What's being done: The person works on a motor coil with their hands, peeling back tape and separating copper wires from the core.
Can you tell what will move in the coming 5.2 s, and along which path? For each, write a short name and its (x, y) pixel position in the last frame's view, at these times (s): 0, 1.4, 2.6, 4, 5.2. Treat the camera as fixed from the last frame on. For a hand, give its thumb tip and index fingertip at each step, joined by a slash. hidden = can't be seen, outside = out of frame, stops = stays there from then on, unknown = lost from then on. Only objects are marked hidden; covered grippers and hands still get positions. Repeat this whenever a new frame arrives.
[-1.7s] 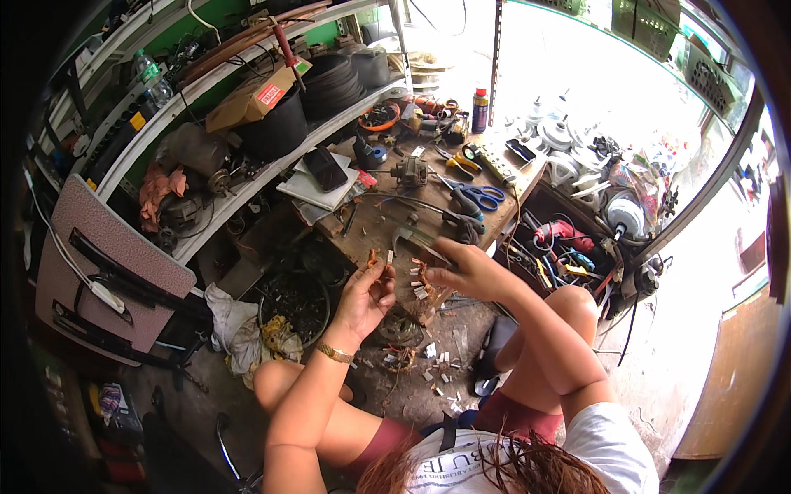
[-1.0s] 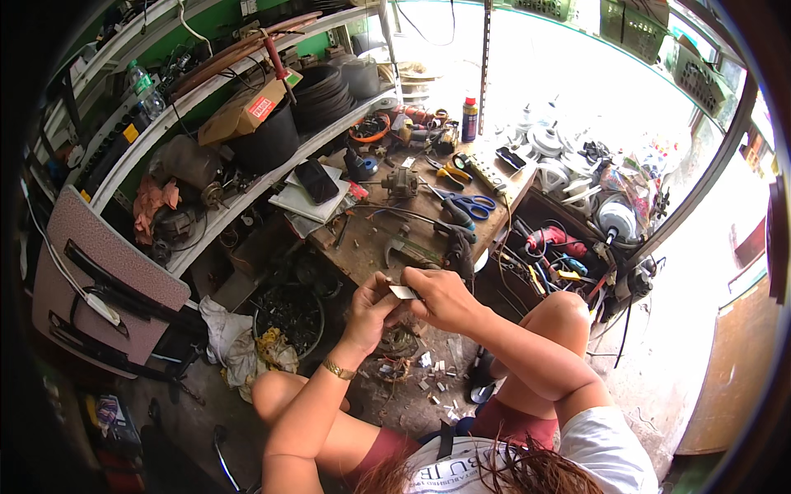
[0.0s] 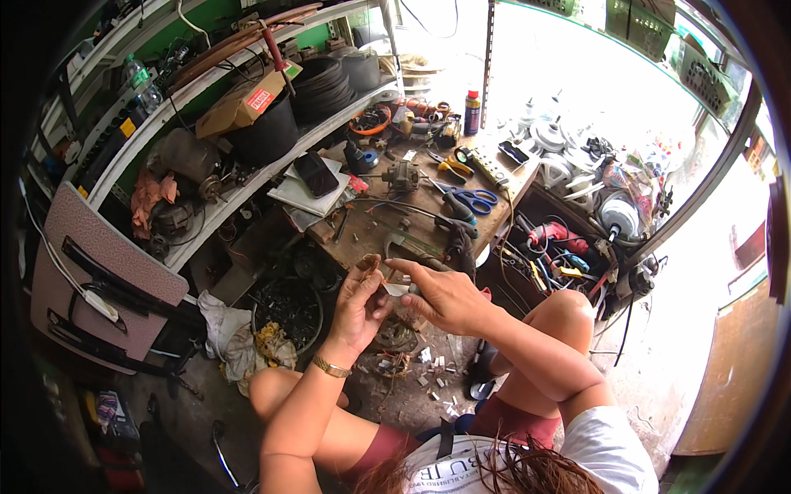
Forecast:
red utility knife: (414, 291) (421, 260) (496, 229) (403, 293) (439, 317)
copper coil section with white insulation tabs: (414, 286) (414, 286) (414, 286) (375, 283) (384, 275)
left hand: (376, 273)/(377, 257) (370, 286)/(374, 273) (370, 275)/(364, 270) (369, 296)/(374, 284) (377, 286)/(380, 272)
right hand: (405, 297)/(397, 260) (428, 255)/(418, 244) (517, 194)/(501, 192) (402, 300)/(396, 276) (407, 278)/(395, 288)

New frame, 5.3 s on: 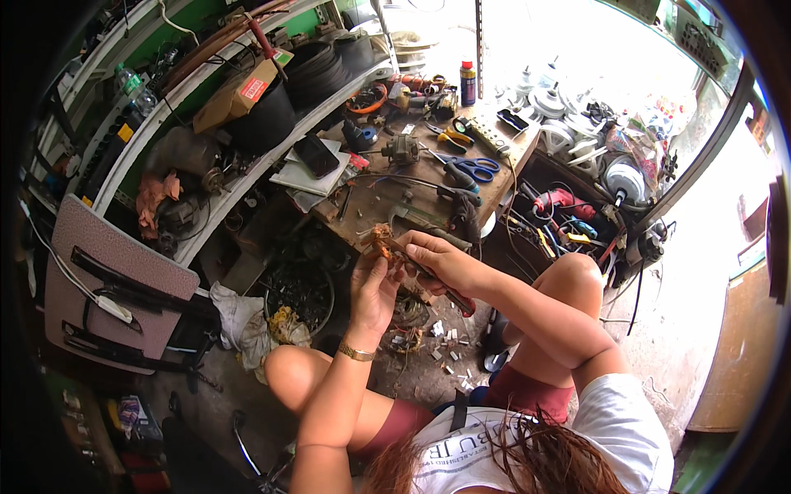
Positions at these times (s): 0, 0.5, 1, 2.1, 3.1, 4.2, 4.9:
red utility knife: (442, 284) (406, 261) (404, 259) (408, 263) (418, 272) (418, 251) (411, 251)
copper coil section with white insulation tabs: (383, 243) (372, 242) (378, 244) (383, 254) (379, 240) (394, 248) (393, 256)
right hand: (409, 249)/(397, 257) (403, 268)/(393, 244) (403, 254)/(397, 249) (399, 270)/(398, 251) (399, 254)/(393, 258) (408, 249)/(398, 238) (410, 259)/(404, 242)

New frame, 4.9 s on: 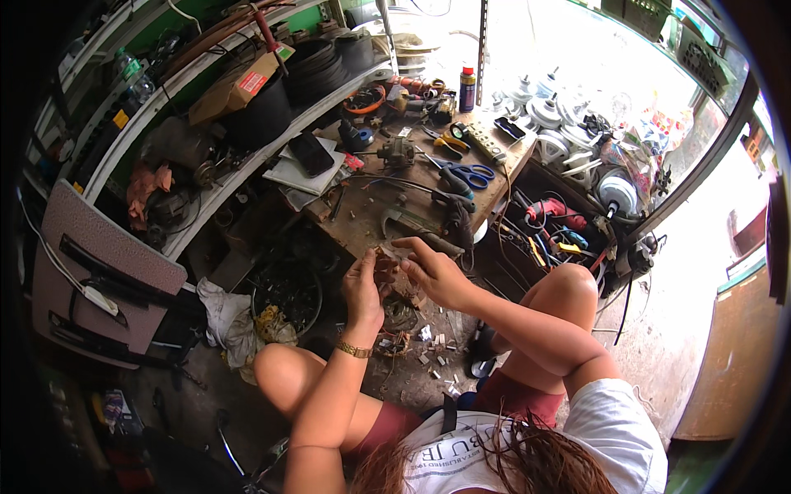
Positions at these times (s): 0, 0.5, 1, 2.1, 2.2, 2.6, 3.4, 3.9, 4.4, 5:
red utility knife: (404, 256) (405, 262) (445, 284) (435, 250) (426, 245) (436, 240) (453, 290) (461, 295) (442, 286) (444, 304)
copper coil section with white insulation tabs: (386, 259) (389, 262) (393, 251) (414, 240) (411, 243) (419, 233) (417, 253) (425, 246) stops
small copper wire bundle: hidden hidden hidden hidden hidden (397, 237) (382, 259) (401, 283) (385, 285) (401, 265)
left hand: (369, 250)/(382, 258) (379, 258)/(392, 261) (378, 247)/(393, 248) (403, 248)/(412, 252) (402, 248)/(412, 253) (407, 245)/(404, 239) (373, 260)/(378, 252) (381, 276)/(385, 271) (369, 269)/(380, 266) (394, 269)/(396, 265)
right hand: (404, 263)/(398, 246) (405, 270)/(401, 254) (417, 237)/(409, 245) (417, 252)/(425, 246) (416, 255)/(424, 248) (421, 244)/(426, 244) (422, 268)/(417, 250) (432, 298)/(402, 268) (411, 284)/(394, 253) (407, 269)/(408, 278)

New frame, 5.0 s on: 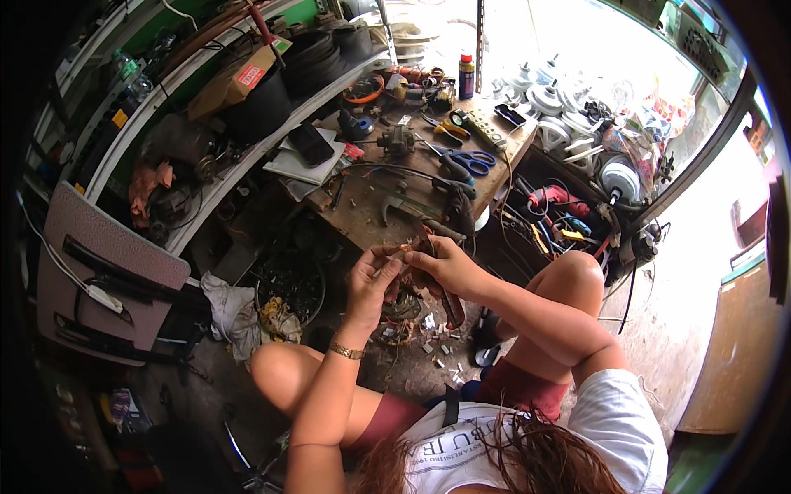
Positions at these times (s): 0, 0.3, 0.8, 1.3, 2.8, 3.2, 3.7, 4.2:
red utility knife: (445, 290) (442, 299) (439, 287) (432, 299) (426, 247) (415, 248) (427, 247) (437, 259)
left hand: (394, 256)/(396, 252) (395, 257)/(394, 264) (393, 257)/(395, 250) (387, 258)/(388, 255) (391, 265)/(380, 277) (385, 260)/(377, 267) (391, 253)/(394, 257) (390, 249)/(400, 255)
right hand: (407, 256)/(408, 265) (402, 261)/(404, 275) (409, 250)/(409, 264) (398, 262)/(398, 273) (404, 251)/(423, 246) (403, 256)/(421, 253) (407, 246)/(411, 260) (411, 237)/(413, 250)

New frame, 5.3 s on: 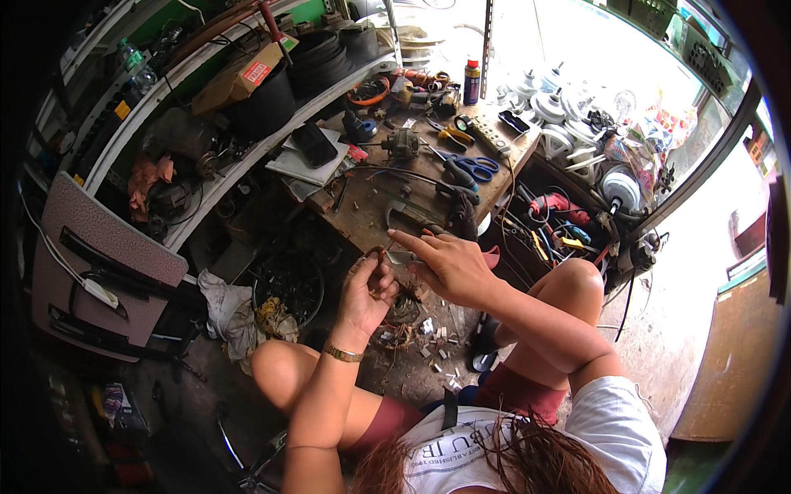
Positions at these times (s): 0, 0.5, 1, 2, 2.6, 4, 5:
red utility knife: (426, 258) (429, 259) (443, 266) (536, 215) (561, 191) (413, 220) (421, 228)
small copper wire bundle: (381, 258) (382, 255) (389, 256) hidden hidden (384, 232) (396, 272)
left hand: (372, 255)/(379, 252) (374, 256)/(382, 254) (383, 257)/(385, 251) (447, 325)/(440, 320) (446, 309)/(443, 306) (381, 245)/(384, 236) (398, 249)/(404, 249)
right hand: (415, 268)/(398, 229) (419, 270)/(400, 235) (427, 245)/(406, 240) (548, 159)/(535, 148) (562, 169)/(555, 159) (412, 223)/(399, 210) (410, 245)/(412, 220)

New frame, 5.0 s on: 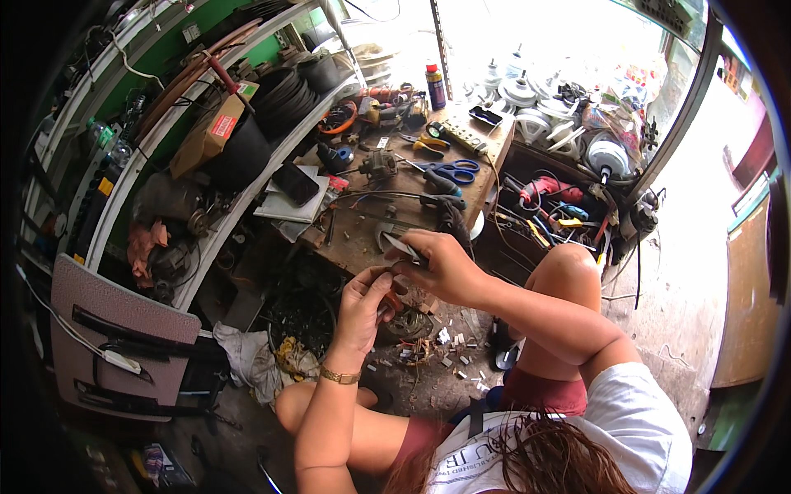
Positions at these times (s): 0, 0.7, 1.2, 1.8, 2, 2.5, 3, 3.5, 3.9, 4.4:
red utility knife: (405, 249) (390, 275) (389, 264) (449, 251) (429, 258) (433, 280) (409, 258) (404, 269) (422, 237) (394, 277)
small copper wire bundle: (391, 296) (362, 280) (374, 296) (353, 322) (204, 329) hidden hidden hidden hidden hidden
left hand: (387, 274)/(395, 273) (372, 271)/(368, 270) (391, 277)/(384, 284) (343, 306)/(351, 304) (183, 324)/(199, 325) (304, 293)/(302, 274) (393, 291)/(391, 254) (397, 277)/(391, 277) (372, 270)/(372, 263) (376, 267)/(375, 259)
right hand: (398, 268)/(395, 244) (393, 284)/(378, 239) (394, 276)/(381, 231) (437, 213)/(413, 213) (418, 227)/(393, 232) (402, 259)/(391, 245) (401, 281)/(395, 266) (412, 278)/(414, 267) (415, 247)/(417, 242) (399, 288)/(381, 245)

